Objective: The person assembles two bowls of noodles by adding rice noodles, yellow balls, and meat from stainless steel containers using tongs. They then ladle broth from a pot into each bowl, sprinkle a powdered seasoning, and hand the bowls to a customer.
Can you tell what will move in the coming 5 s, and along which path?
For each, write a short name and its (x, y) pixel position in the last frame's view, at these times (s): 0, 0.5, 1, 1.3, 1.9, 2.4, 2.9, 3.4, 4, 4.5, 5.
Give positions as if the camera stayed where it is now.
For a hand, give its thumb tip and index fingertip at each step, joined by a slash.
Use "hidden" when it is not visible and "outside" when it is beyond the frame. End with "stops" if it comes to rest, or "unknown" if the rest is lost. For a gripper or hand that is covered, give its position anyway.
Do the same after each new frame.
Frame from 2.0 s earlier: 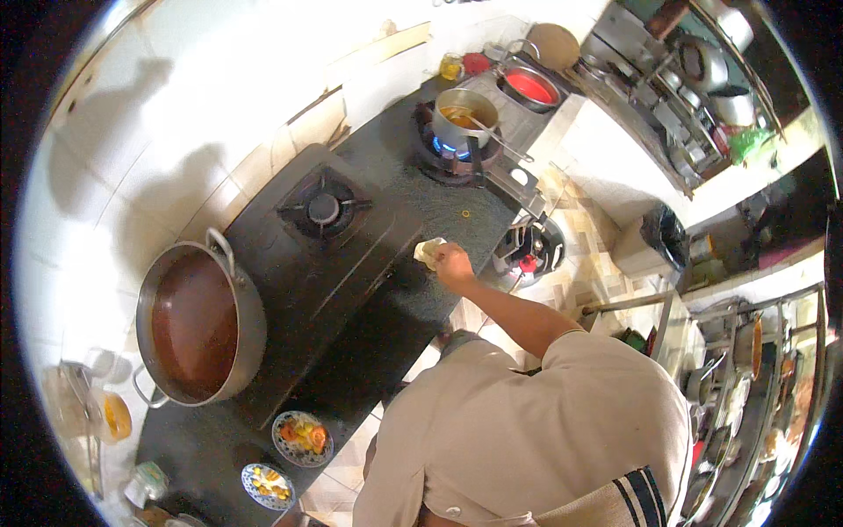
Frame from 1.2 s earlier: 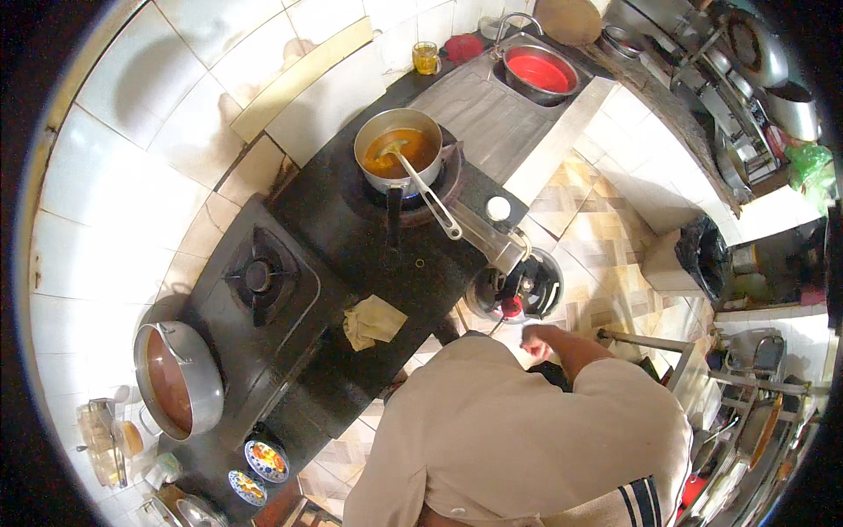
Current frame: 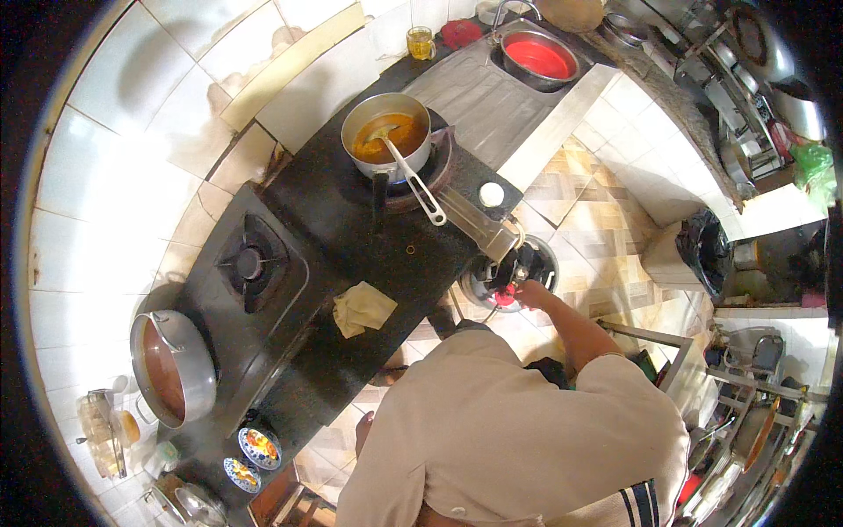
saucepan with black handle: (386, 136) (386, 136) (386, 136) (386, 136) (384, 135) (383, 135) (383, 135) (383, 135) (387, 137) (319, 234) (281, 415)
metal ladle: (404, 167) (404, 167) (404, 167) (404, 167) (404, 167) (404, 167) (404, 167) (404, 167) (403, 167) (326, 241) (297, 423)
left hand: (378, 413)/(373, 405) (378, 409)/(375, 402) (376, 411)/(375, 406) (367, 386)/(368, 381) (371, 222)/(379, 221) (354, 369)/(356, 369) (378, 412)/(379, 413) (356, 256)/(362, 251) (396, 217)/(391, 228) (364, 340)/(363, 345) (353, 467)/(359, 472)
right hand: (514, 298)/(515, 298) (517, 296)/(518, 299) (511, 290)/(512, 292) (513, 260)/(510, 260) (507, 262)/(506, 252) (505, 263)/(506, 253) (512, 253)/(506, 256) (511, 248)/(508, 254) (432, 223)/(422, 189) (376, 260)/(362, 250) (292, 389)/(295, 387)

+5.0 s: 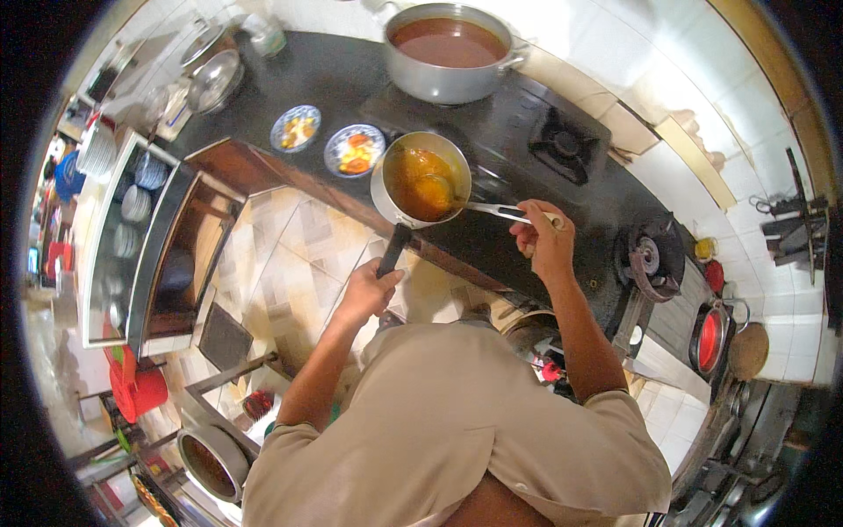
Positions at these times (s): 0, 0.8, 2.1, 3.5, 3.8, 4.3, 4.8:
saucepan with black handle: (423, 179) (304, 174) (300, 155) (299, 152) (292, 141) (270, 133) (247, 147)
metal ladle: (474, 207) (330, 154) (391, 157) (327, 140) (309, 133) (302, 129) (328, 117)
left hand: (400, 272)/(391, 280) (297, 261)/(294, 268) (275, 225)/(273, 233) (276, 222)/(271, 231) (272, 211)/(269, 220) (264, 190)/(262, 199) (251, 193)/(250, 201)
right hand: (531, 205)/(521, 206) (356, 175)/(350, 167) (434, 155)/(430, 156) (351, 164)/(347, 157) (326, 153)/(323, 148) (334, 106)/(334, 111) (349, 102)/(350, 103)

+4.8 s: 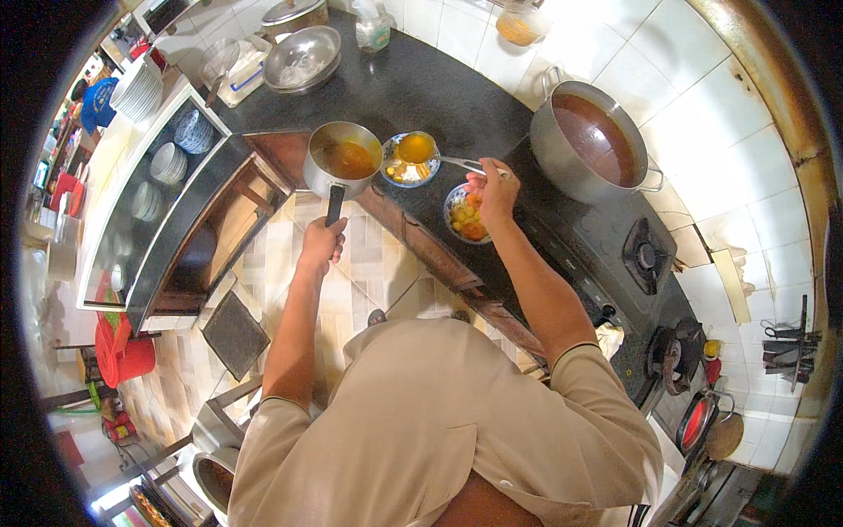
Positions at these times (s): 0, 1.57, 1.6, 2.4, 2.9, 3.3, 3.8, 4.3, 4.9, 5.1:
saucepan with black handle: (344, 158) (366, 148) (366, 148) (339, 164) (347, 176) (401, 191) (541, 237) (607, 248) (615, 245) (615, 245)
metal ladle: (447, 159) (418, 160) (419, 159) (455, 166) (504, 209) (515, 232) (587, 278) (613, 281) (630, 271) (630, 271)
left hand: (344, 220)/(340, 228) (356, 223)/(350, 233) (355, 222)/(350, 232) (329, 239)/(323, 250) (319, 258)/(312, 267) (344, 265)/(337, 269) (458, 282)/(446, 284) (557, 292)/(547, 294) (427, 214)/(418, 210) (391, 202)/(384, 196)
right hand: (486, 159)/(482, 158) (459, 162)/(453, 163) (463, 160)/(456, 162) (491, 176)/(484, 176) (544, 234)/(538, 231) (526, 275)/(526, 270) (621, 334)/(612, 323) (632, 313)/(624, 307) (498, 269)/(499, 253) (496, 256)/(501, 245)

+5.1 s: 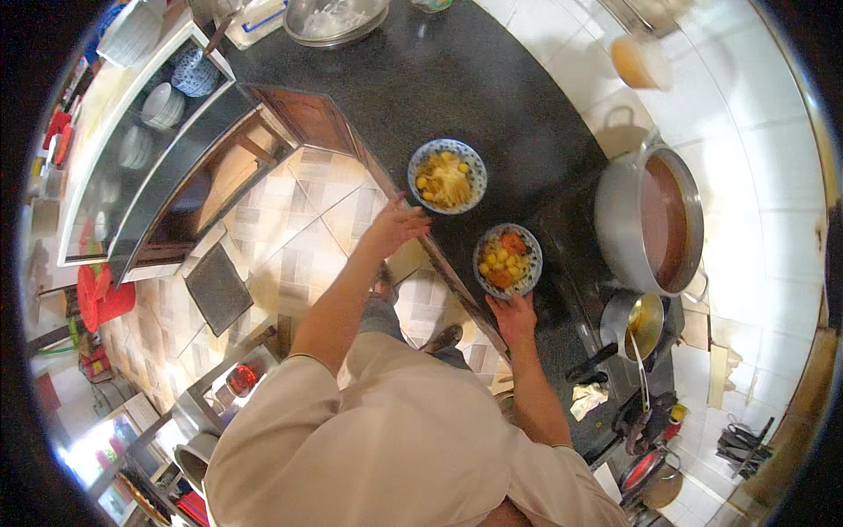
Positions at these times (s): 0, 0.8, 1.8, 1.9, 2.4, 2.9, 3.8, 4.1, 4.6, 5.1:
blue patterned noodle bowl with tomato: (507, 261) (353, 154) (97, 102) (95, 102) (89, 106) stops
blue patterned noodle bowl with pale strips: (447, 177) (244, 165) (69, 170) (69, 164) (73, 152) stops
metal spoon: hidden hidden hidden hidden hidden hidden hidden (58, 160) (76, 135) (78, 136)
left hand: (415, 211)/(407, 194) (264, 208)/(265, 188) (79, 196)/(85, 190) (78, 185)/(84, 179) (76, 181)/(78, 189) (61, 198)/(56, 211) unknown
right hand: (514, 294)/(520, 278) (413, 183)/(419, 160) (120, 92)/(123, 87) (119, 92)/(124, 85) (114, 77)/(121, 73) (59, 202)/(62, 203) (61, 168)/(63, 171) (61, 148)/(62, 152) (79, 128)/(81, 128) (81, 126)/(83, 127)

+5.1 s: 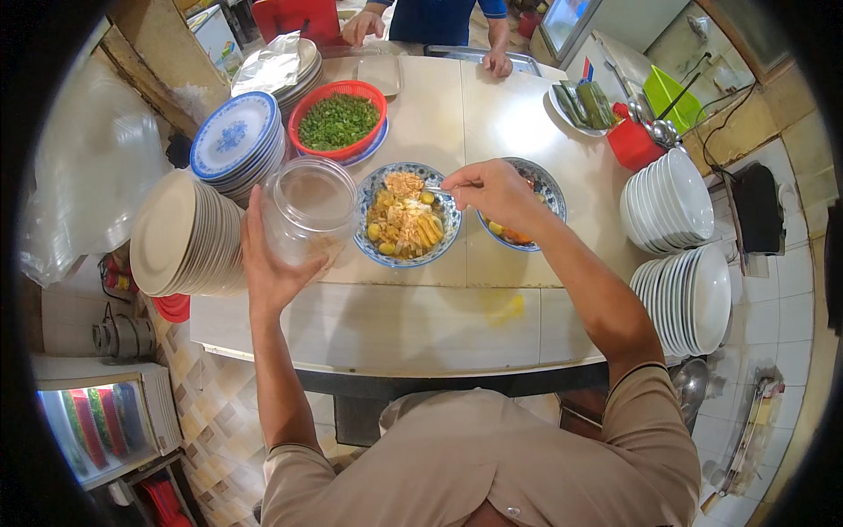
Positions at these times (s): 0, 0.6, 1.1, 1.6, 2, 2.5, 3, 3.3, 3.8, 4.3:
blue patterned noodle bowl with pale strips: (407, 215) (407, 215) (407, 215) (407, 215) (407, 215) (407, 215) (407, 215) (407, 215) (413, 193) (430, 129)
clear plastic seasoning jar: (308, 213) (306, 210) (289, 223) (288, 176) (290, 177) (295, 183) stops
metal spoon: (429, 188) (537, 178) (546, 155) (360, 98) (357, 121) (388, 125) (440, 192) (473, 185) (553, 194) (522, 146)
left hand: (316, 256)/(257, 189) (316, 250)/(249, 190) (317, 257)/(241, 226) (324, 213)/(244, 191) (325, 218)/(245, 191) (354, 309)/(303, 277) (350, 304)/(307, 270) (375, 297)/(351, 266) (389, 236)/(383, 218) (420, 158)/(410, 147)
right hand: (460, 193)/(450, 188) (565, 202)/(559, 189) (572, 177)/(567, 167) (380, 108)/(375, 107) (375, 123)/(367, 121) (423, 131)/(414, 127) (475, 194)/(466, 190) (514, 200)/(504, 197) (578, 210)/(572, 201) (551, 176)/(543, 163)

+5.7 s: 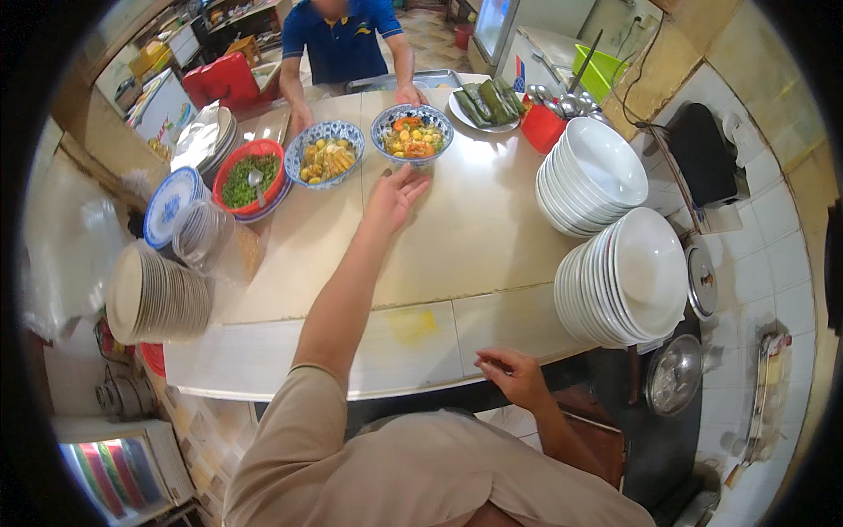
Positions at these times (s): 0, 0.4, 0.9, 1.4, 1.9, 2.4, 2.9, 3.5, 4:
blue patterned noodle bowl with tomato: (411, 136) (414, 55) (414, 55) (414, 55) hidden hidden hidden hidden hidden
left hand: (402, 167)/(409, 166) (335, 434)/(326, 421) (374, 515)/(375, 517) (292, 490)/(291, 486) (319, 522)/(324, 522) (218, 481)/(223, 480) (170, 465)/(172, 464) (140, 391)/(145, 392) (113, 301)/(115, 301)
right hand: (484, 367)/(480, 355) (420, 398)/(427, 393) (357, 456)/(366, 449) (341, 428)/(350, 420) (234, 401)/(239, 398) (189, 379)/(193, 376) (195, 396)/(201, 396) (111, 312)/(116, 310) (101, 249)/(105, 251)

